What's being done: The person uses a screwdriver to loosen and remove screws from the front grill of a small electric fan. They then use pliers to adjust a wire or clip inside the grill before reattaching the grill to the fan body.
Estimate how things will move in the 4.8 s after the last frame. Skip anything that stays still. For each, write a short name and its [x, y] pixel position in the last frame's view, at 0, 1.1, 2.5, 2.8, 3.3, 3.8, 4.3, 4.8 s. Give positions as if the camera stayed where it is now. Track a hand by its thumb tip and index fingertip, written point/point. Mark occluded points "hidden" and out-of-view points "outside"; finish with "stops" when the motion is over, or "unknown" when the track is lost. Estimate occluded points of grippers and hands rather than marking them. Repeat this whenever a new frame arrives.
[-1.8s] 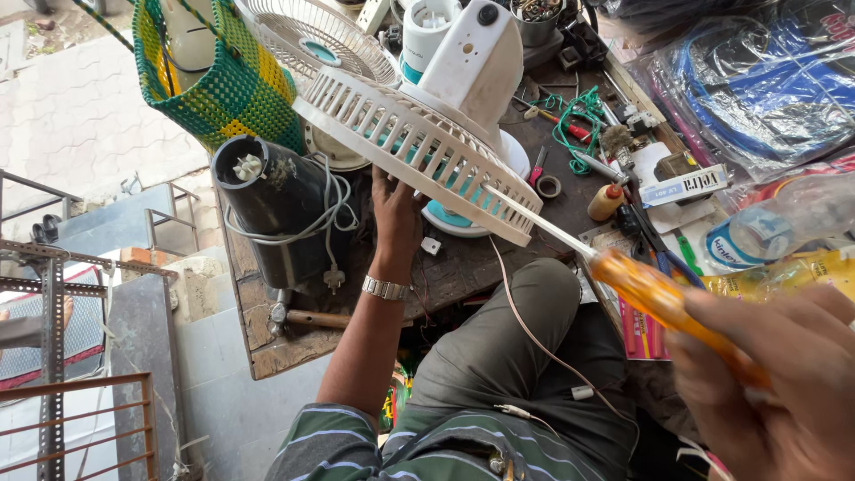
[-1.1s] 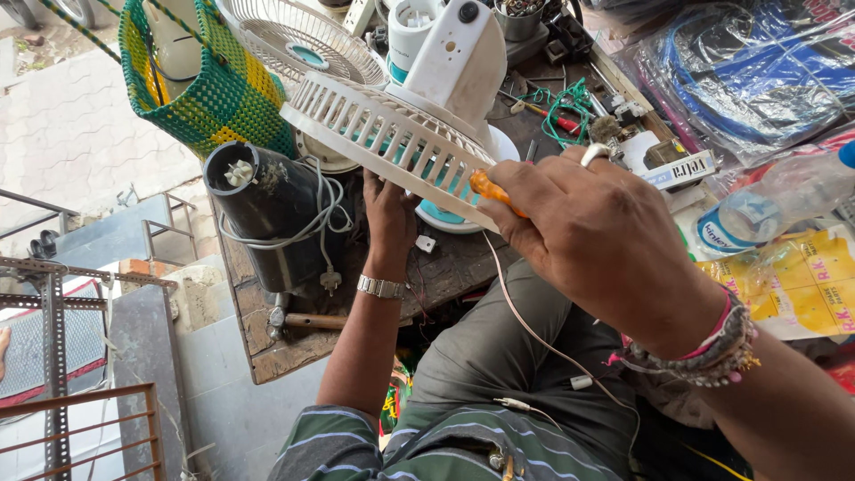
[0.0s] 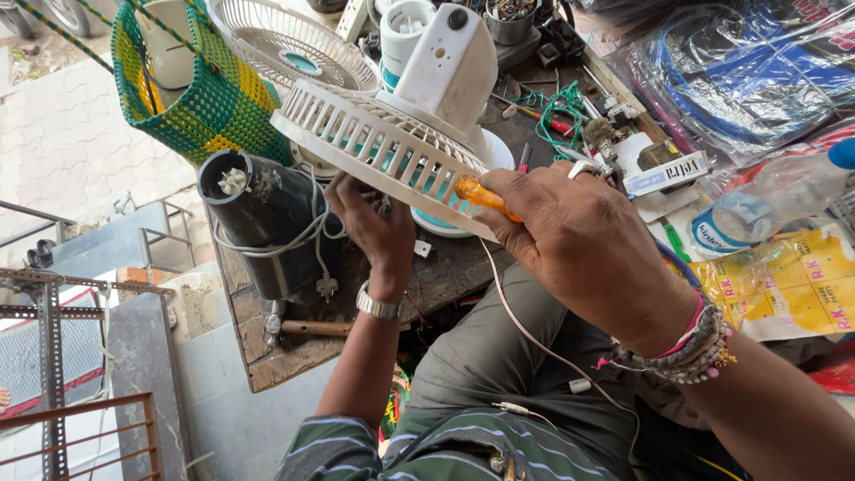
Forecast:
orange-handled screwdriver: [477, 194] [507, 213] [492, 206] [496, 211] [546, 232] [571, 230] [546, 237] [519, 235]
left hand: [396, 178]/[364, 166] [393, 177]/[393, 160] [400, 181]/[375, 170] [423, 197]/[429, 184] [424, 196]/[428, 189] [429, 195]/[432, 185] stops
right hand: [479, 227]/[489, 183] [524, 252]/[530, 199] [518, 266]/[512, 200] [519, 264]/[511, 204] [572, 283]/[577, 229] [591, 241]/[604, 217] [574, 260]/[611, 227] [551, 288]/[561, 239]

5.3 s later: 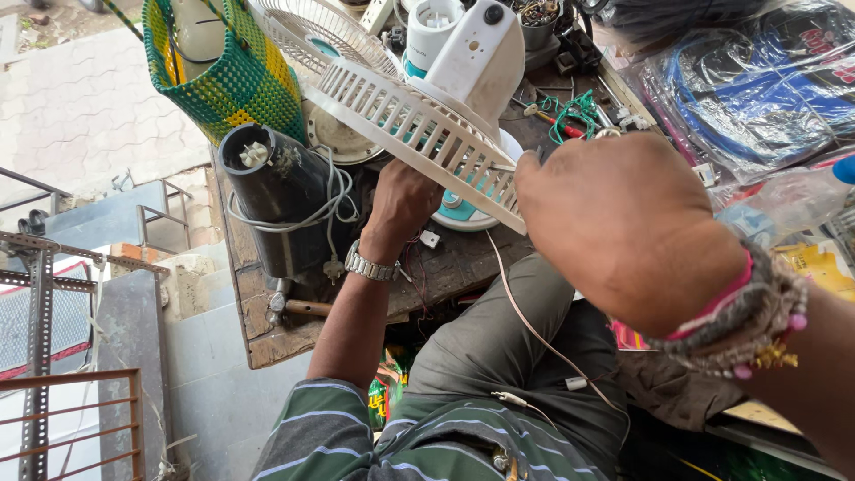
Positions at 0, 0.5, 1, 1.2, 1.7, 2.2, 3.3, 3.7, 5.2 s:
left hand: [444, 180]/[448, 166] [440, 180]/[449, 160] [413, 164]/[396, 141] [416, 154]/[414, 138] [416, 158]/[412, 139] [422, 158]/[415, 142] stops
right hand: [577, 228]/[574, 201] [545, 213]/[544, 195] [552, 204]/[561, 194] [540, 207]/[550, 190] [543, 206]/[554, 199] [539, 211]/[550, 197] [543, 207]/[558, 200] [536, 205]/[554, 198] [512, 201]/[519, 185]

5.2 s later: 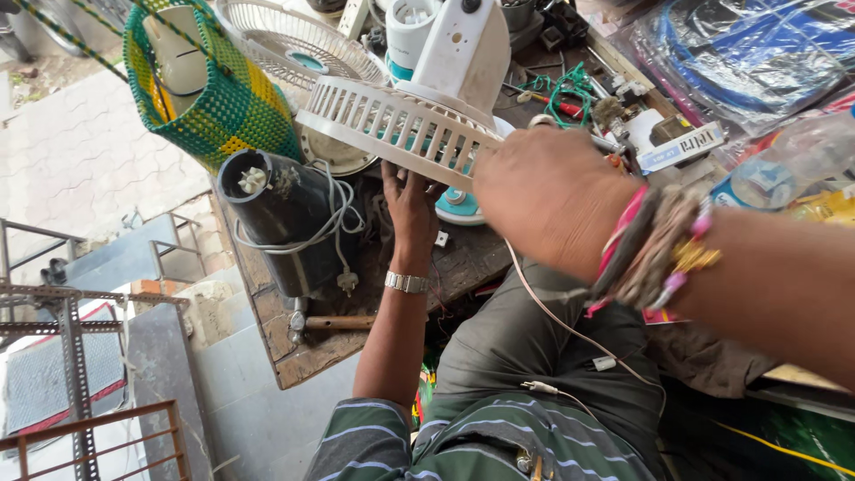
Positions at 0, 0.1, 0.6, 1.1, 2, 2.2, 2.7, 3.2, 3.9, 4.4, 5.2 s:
orange-handled screwdriver: hidden hidden hidden hidden [599, 214] [637, 215] [597, 199] [588, 195] [589, 192] [577, 190] [586, 185]
left hand: [418, 159]/[403, 140] [418, 162]/[404, 143] [419, 161]/[403, 141] [448, 177]/[449, 162] [455, 190]/[456, 169] [411, 166]/[392, 158] [416, 173]/[396, 155] stops
right hand: [512, 197]/[518, 179] [514, 184]/[517, 170] [530, 188]/[532, 174] [539, 183]/[535, 168] [516, 209]/[524, 182] [537, 187]/[545, 177] [507, 185]/[519, 171] [496, 182]/[506, 173] [501, 179]/[513, 168] stops

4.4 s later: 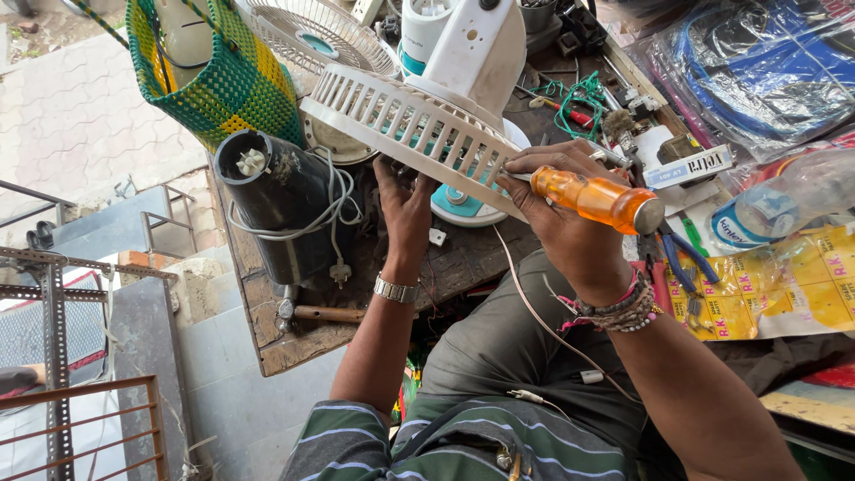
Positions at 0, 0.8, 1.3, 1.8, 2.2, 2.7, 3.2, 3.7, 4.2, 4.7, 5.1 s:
orange-handled screwdriver: [583, 195] [592, 191] [590, 189] [593, 181] [595, 184] [598, 179] [599, 179] [583, 190] [578, 174] [576, 181] [574, 187]
left hand: [428, 166]/[399, 142] [423, 165]/[399, 140] [426, 165]/[400, 139] [424, 167]/[398, 140] [425, 167]/[397, 140] [424, 167]/[394, 140] [425, 168]/[395, 140] [426, 164]/[398, 141] [447, 177]/[424, 138] [453, 171]/[448, 155] [453, 168]/[441, 154]
right hand: [500, 177]/[514, 168] [506, 180]/[517, 164] [506, 176]/[518, 164] [506, 175]/[518, 162] [509, 174]/[520, 163] [509, 170]/[521, 159] [510, 173]/[522, 160] [493, 181]/[504, 170] [493, 176]/[500, 157] [486, 176]/[494, 158] [482, 181]/[496, 145]

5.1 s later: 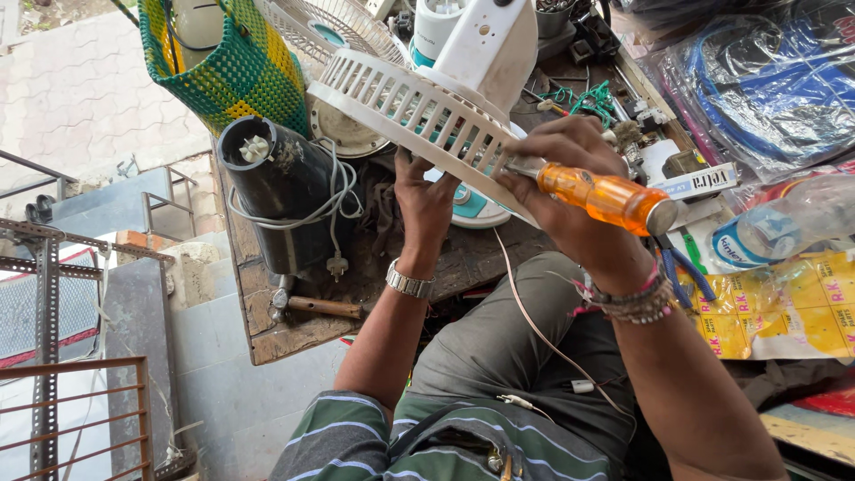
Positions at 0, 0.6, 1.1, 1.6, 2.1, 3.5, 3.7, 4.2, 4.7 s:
orange-handled screwdriver: [589, 192] [571, 209] [528, 196] [556, 208] [563, 210] [611, 315] [572, 305] [651, 318] [674, 309]
left hand: [464, 165]/[453, 150] [460, 168]/[443, 148] [462, 166]/[449, 146] [463, 164]/[450, 142] [465, 166]/[445, 144] [531, 318]/[538, 305] [499, 298]/[506, 285] [531, 304]/[542, 284] [530, 297]/[538, 276]
right hand: [496, 180]/[513, 144] [559, 228]/[531, 189] [533, 209]/[548, 195] [575, 242]/[591, 164] [494, 180]/[515, 203] [592, 320]/[607, 293] [637, 342]/[641, 307] [613, 321]/[755, 287] [641, 307]/[687, 281]

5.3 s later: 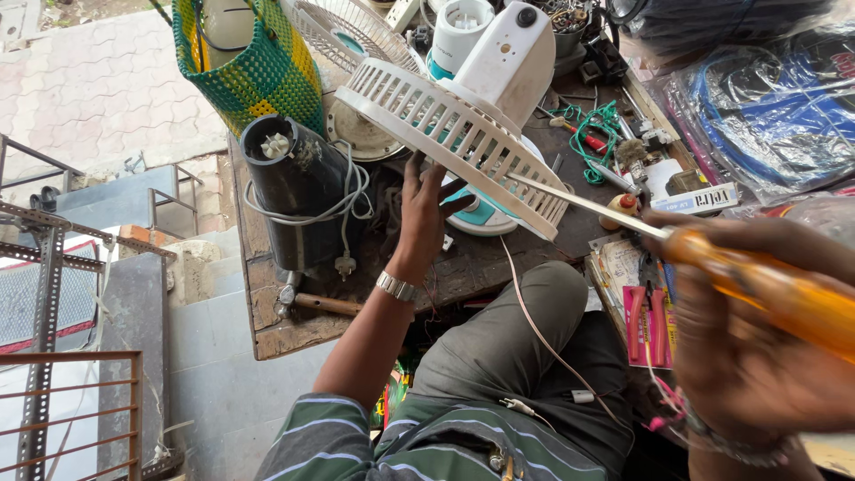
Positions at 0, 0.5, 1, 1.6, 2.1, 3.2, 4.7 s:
orange-handled screwdriver: [715, 261] [577, 213] [559, 208] [552, 209] [558, 210] [538, 192] [515, 173]
left hand: [440, 166]/[424, 147] [444, 163]/[428, 141] [445, 162]/[430, 143] [445, 163]/[432, 146] [444, 164]/[430, 145] [481, 178]/[483, 155] [466, 177]/[473, 158]
right hand: [692, 268]/[712, 251] [550, 220]/[620, 196] [531, 210]/[590, 198] [527, 214]/[580, 204] [523, 209]/[590, 204] [516, 210]/[546, 180] [511, 204]/[536, 158]

